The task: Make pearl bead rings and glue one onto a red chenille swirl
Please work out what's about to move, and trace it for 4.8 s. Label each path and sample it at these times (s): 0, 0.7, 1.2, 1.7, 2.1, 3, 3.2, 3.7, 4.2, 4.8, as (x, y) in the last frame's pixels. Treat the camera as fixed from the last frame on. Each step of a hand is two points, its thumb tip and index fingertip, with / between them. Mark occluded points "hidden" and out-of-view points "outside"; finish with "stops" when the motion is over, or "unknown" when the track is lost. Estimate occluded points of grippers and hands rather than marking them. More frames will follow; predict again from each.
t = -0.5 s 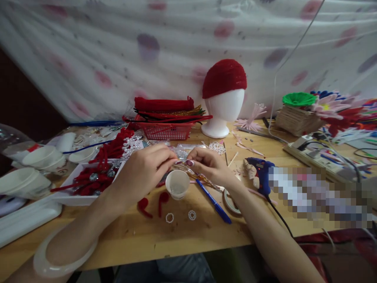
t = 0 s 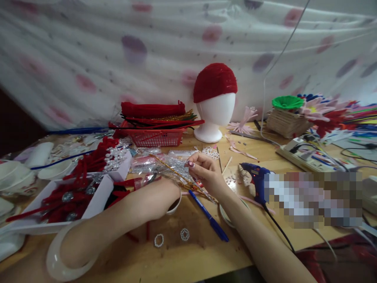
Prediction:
wire strung with pearl beads: (187, 164) (186, 164) (186, 163) (175, 170) (175, 170) (173, 169) (173, 170) (173, 168) stops
right hand: (188, 164)/(189, 167) (185, 164)/(186, 167) (185, 164)/(187, 167) (176, 172)/(179, 177) (175, 171)/(180, 177) (173, 171)/(179, 176) (173, 170)/(177, 175) (174, 171)/(174, 172) (174, 172)/(172, 172) (176, 170)/(175, 179)

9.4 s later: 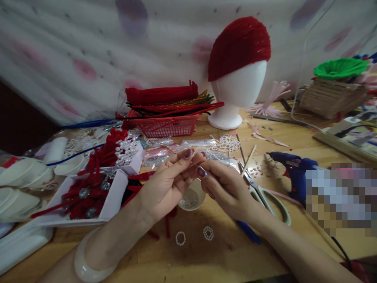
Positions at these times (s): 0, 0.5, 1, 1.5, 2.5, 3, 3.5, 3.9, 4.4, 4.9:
wire strung with pearl beads: (197, 165) (198, 166) (200, 167) (202, 167) (205, 160) (218, 159) (254, 160) (252, 162) (234, 156) (207, 163)
left hand: (190, 155)/(190, 151) (198, 154)/(193, 153) (204, 161)/(194, 155) (203, 171)/(195, 159) (183, 145)/(171, 142) (196, 192)/(197, 190) unknown
right hand: (202, 175)/(205, 185) (202, 175)/(204, 185) (201, 174)/(201, 182) (204, 175)/(199, 175) (207, 162)/(205, 172) (222, 160)/(214, 166) (263, 161)/(238, 164) (263, 149)/(246, 156) (232, 144)/(216, 152) outside

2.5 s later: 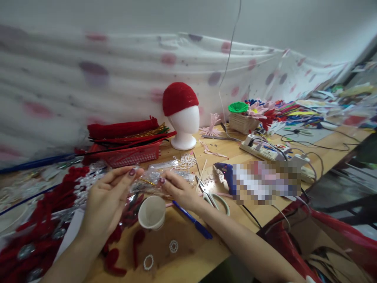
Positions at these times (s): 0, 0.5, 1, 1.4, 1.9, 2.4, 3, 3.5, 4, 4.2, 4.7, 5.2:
wire strung with pearl beads: (159, 179) (170, 177) (188, 173) (182, 174) (173, 172) (155, 181) (158, 183) (155, 184) (152, 180) stops
left hand: (139, 172)/(131, 171) (155, 206)/(156, 205) unknown
right hand: (159, 180)/(161, 189) (171, 176)/(169, 183) (189, 172)/(182, 177) (182, 166)/(182, 171) (168, 166)/(163, 172) (277, 154)/(269, 150) (270, 176)/(268, 165) (269, 182)/(277, 167) (239, 182)/(247, 169) (239, 178)/(249, 168) (239, 178)/(252, 177) (242, 180)/(255, 178)

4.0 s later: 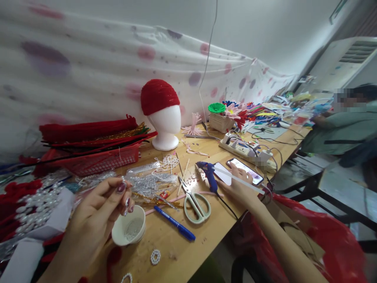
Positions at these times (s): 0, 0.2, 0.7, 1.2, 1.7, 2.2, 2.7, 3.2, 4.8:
smartphone with lit screen: (244, 171) (244, 171) (244, 171) (244, 171) (244, 171) (233, 180) (234, 182) stops
right hand: (218, 179)/(224, 165) (218, 175)/(227, 165) (219, 174)/(229, 172) (221, 176)/(232, 173) (244, 176)/(255, 167) (234, 187)/(245, 185) (234, 189)/(242, 186) (262, 195)/(253, 199) (273, 199)/(256, 200)

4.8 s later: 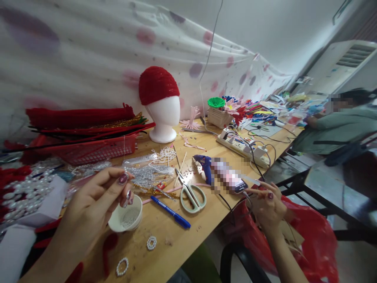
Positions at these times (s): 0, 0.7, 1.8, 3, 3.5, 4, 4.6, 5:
wire strung with pearl beads: (128, 182) (128, 181) (126, 180) (122, 180) (115, 182) (116, 176) (122, 180) (121, 179)
left hand: (130, 181)/(127, 178) (130, 180)/(126, 178) (130, 180)/(125, 176) (125, 179)/(123, 176) (121, 181)/(120, 179) (119, 176)/(118, 173) (125, 178)/(122, 175) (125, 180)/(120, 177)

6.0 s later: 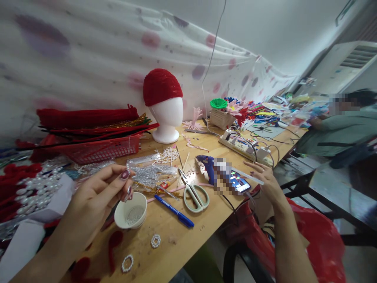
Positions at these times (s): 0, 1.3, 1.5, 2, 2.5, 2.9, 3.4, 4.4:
right hand: (251, 172)/(244, 177) (259, 178)/(250, 186) (258, 179)/(250, 185) (244, 173)/(237, 177) (245, 171)/(239, 176) (250, 172)/(243, 178) (249, 176)/(244, 181) (239, 178)/(234, 163)

